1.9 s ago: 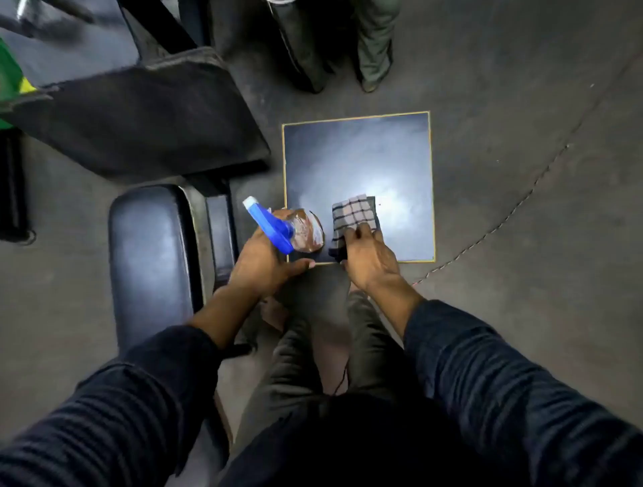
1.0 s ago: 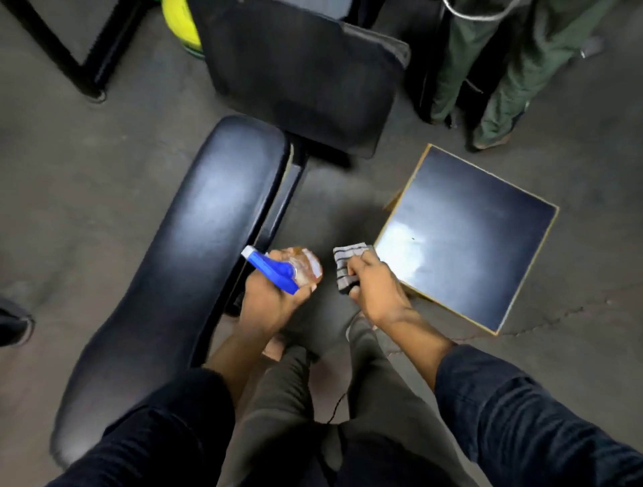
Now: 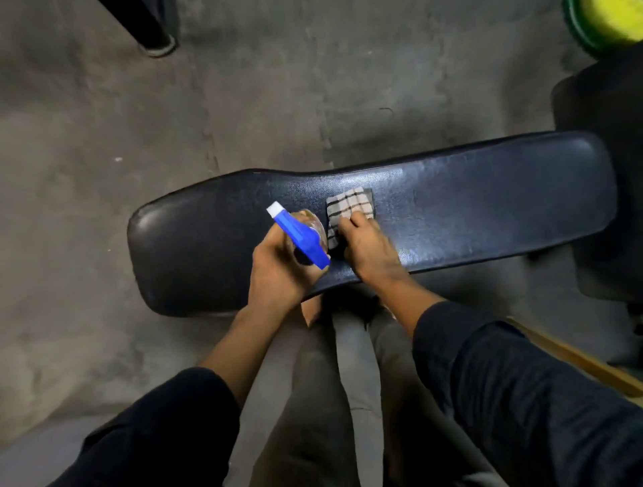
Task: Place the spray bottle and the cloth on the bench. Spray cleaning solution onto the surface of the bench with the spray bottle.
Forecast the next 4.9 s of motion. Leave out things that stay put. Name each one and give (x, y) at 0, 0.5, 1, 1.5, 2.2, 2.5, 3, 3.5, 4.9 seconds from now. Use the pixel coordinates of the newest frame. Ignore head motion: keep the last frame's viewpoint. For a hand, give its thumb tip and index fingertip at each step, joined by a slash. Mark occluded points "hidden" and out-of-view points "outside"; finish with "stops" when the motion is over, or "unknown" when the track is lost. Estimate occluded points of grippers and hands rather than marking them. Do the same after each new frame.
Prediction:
clear spray bottle with blue trigger head: (304, 240) (318, 240) (424, 268) (485, 262) (502, 261) (462, 269) (420, 274) (392, 276) (314, 216)
folded checkered cloth: (349, 213) (348, 220) (340, 225) (340, 225) (340, 225) (340, 225) (340, 225) (340, 225) (343, 280)
left hand: (325, 258)/(323, 231) (342, 267)/(340, 245) (459, 317)/(451, 280) (469, 251)/(467, 217) (513, 216)/(519, 179) (479, 213)/(474, 177) (402, 211)/(388, 179) (352, 225)/(324, 197) (331, 263)/(313, 244)
right hand: (353, 241)/(343, 228) (373, 236)/(361, 197) (453, 283)/(460, 221) (523, 231)/(540, 218) (547, 220)/(547, 233) (496, 233)/(497, 243) (431, 237)/(436, 247) (374, 242)/(384, 248) (294, 230)/(304, 184)

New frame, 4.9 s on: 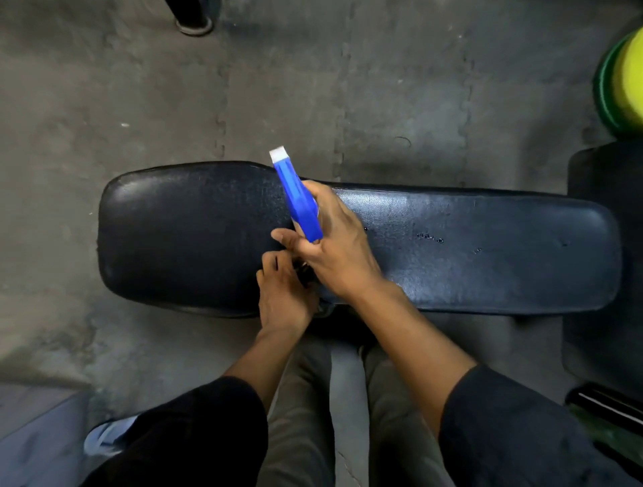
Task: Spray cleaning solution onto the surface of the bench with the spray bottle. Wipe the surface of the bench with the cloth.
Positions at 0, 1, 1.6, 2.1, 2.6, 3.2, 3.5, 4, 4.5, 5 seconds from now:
clear spray bottle with blue trigger head: (305, 226) (251, 210) stops
folded checkered cloth: (320, 301) (505, 267) (550, 252) (554, 264) (548, 270) (549, 278) (525, 233) (494, 217) (489, 210) (462, 239)
left hand: (310, 280)/(296, 255) (515, 244)/(512, 233) (539, 246)/(552, 215) (532, 241)/(553, 212) (534, 240)/(553, 213) (537, 240)/(554, 216) (494, 236)/(507, 215) (423, 243)/(429, 212) (417, 236)/(415, 205) (407, 243)/(409, 215)
right hand: (274, 234)/(298, 188) (514, 273)/(518, 263) (542, 257)/(574, 235) (557, 274)/(585, 244) (548, 282)/(574, 249) (547, 286)/(571, 257) (515, 244)/(541, 217) (482, 223)/(502, 196) (478, 212)/(495, 187) (449, 248)/(464, 216)

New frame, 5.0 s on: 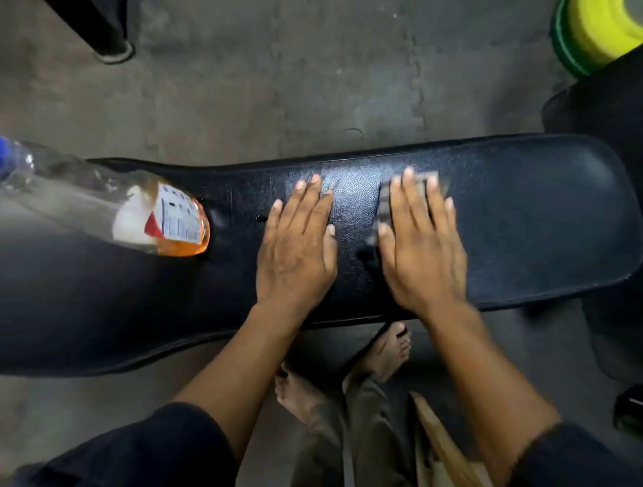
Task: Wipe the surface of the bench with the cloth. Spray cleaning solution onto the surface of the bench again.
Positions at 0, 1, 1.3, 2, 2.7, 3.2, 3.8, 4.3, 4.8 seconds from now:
clear spray bottle with blue trigger head: (90, 199) (90, 199) (90, 199) (90, 199) (90, 199) (90, 199) (90, 199) (90, 199) (115, 234)
folded checkered cloth: (409, 213) (325, 264) (260, 244) (270, 294) (288, 245) (281, 278) (272, 240) (230, 251) (230, 251)
left hand: (327, 227)/(323, 189) (213, 321)/(200, 278) (169, 301)/(143, 263) (180, 268)/(153, 233) (185, 267)/(152, 234) (185, 268)/(152, 230) (188, 270)/(152, 232) (178, 278)/(155, 231) (96, 291)/(74, 243)
right hand: (385, 224)/(398, 177) (314, 280)/(316, 231) (241, 261)/(246, 209) (258, 322)/(264, 264) (260, 259)/(286, 209) (260, 292)/(283, 241) (253, 243)/(283, 200) (224, 245)/(240, 183) outside

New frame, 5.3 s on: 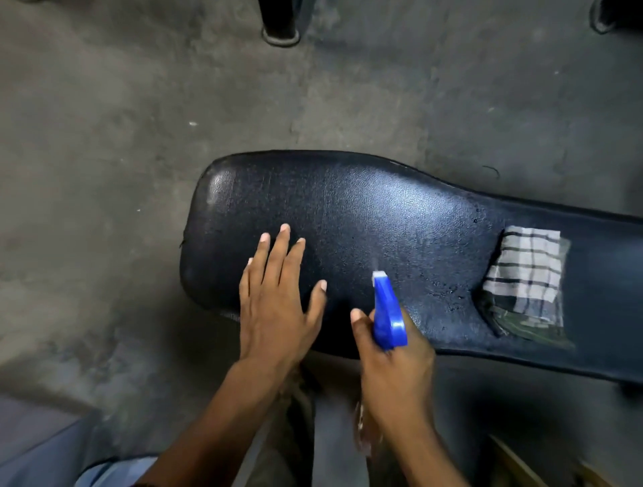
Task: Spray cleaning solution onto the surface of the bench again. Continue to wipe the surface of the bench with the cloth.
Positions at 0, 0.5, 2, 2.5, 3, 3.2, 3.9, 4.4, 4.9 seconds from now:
clear spray bottle with blue trigger head: (382, 346) (309, 338) hidden hidden outside outside stops
folded checkered cloth: (527, 284) (527, 284) (535, 278) (522, 263) (522, 269) (528, 271) (460, 277) (439, 230) (395, 218)
left hand: (318, 283)/(296, 239) (241, 259)/(192, 226) (515, 298)/(536, 240) (570, 297)/(571, 252) (573, 301)/(568, 259) (561, 294)/(557, 250) (418, 248)/(407, 209) (402, 244)/(398, 210) (286, 223)/(264, 185)
right hand: (360, 314)/(374, 323) (265, 316)/(287, 324) unknown

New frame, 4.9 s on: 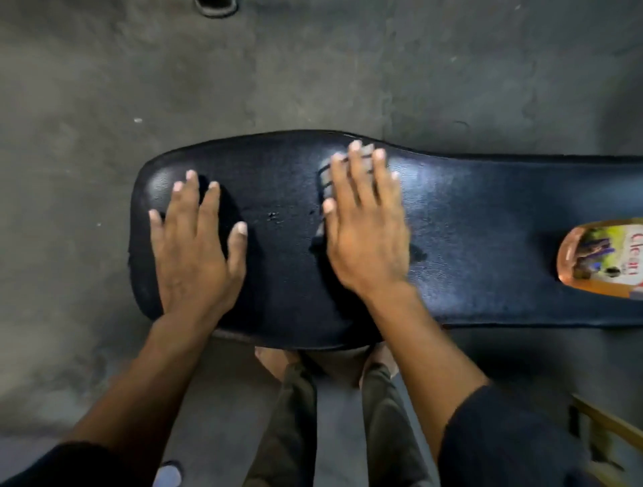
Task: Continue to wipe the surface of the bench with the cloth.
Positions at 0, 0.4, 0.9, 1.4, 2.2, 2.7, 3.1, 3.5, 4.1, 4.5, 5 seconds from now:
folded checkered cloth: (357, 196) (348, 208) (324, 217) (298, 230) (192, 231) (203, 242) (251, 225) (220, 232) (185, 215) (169, 285) (187, 297)
left hand: (236, 221)/(205, 182) (214, 226)/(201, 182) (192, 230)/(185, 189) (176, 229)/(136, 195) (165, 260)/(154, 208) (166, 258)/(153, 209) (167, 254)/(153, 203) (165, 260)/(149, 216) (166, 276)/(132, 231) (124, 266)/(128, 223) (150, 261)/(142, 213)
right hand: (333, 199)/(346, 153) (329, 198)/(347, 157) (304, 211)/(324, 168) (281, 231)/(296, 187) (181, 244)/(184, 197) (191, 258)/(194, 207) (225, 222)/(254, 179) (201, 241)/(209, 197) (179, 220)/(166, 183) (166, 320)/(148, 266) (181, 313)/(186, 264)

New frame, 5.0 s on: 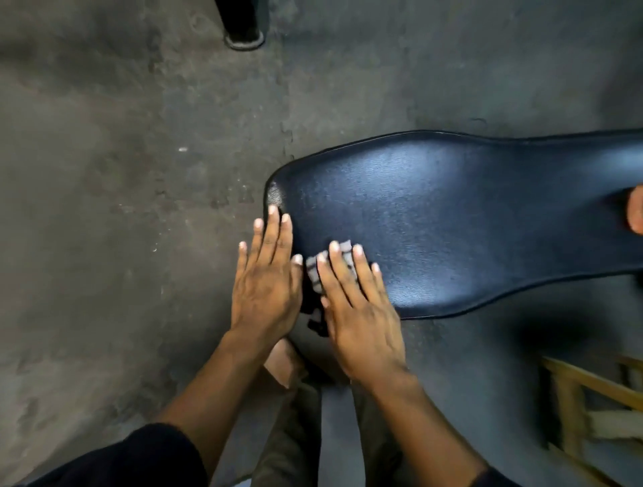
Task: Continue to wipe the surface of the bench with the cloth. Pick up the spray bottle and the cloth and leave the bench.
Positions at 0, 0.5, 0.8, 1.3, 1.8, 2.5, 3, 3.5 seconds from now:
clear spray bottle with blue trigger head: (636, 209) (636, 209) (636, 209) (636, 209) (636, 209) (636, 209) (604, 257) outside
folded checkered cloth: (335, 281) (404, 246) (486, 274) (526, 265) (542, 250) (620, 272) outside outside
left hand: (294, 256)/(281, 215) (372, 262)/(377, 216) (411, 280)/(420, 236) (504, 282)/(516, 237) (529, 265)/(530, 235) outside outside outside
right hand: (331, 296)/(330, 252) (393, 258)/(403, 219) (486, 272)/(503, 242) (517, 273)/(534, 235) (536, 276)/(550, 228) (625, 279)/(632, 245) outside outside

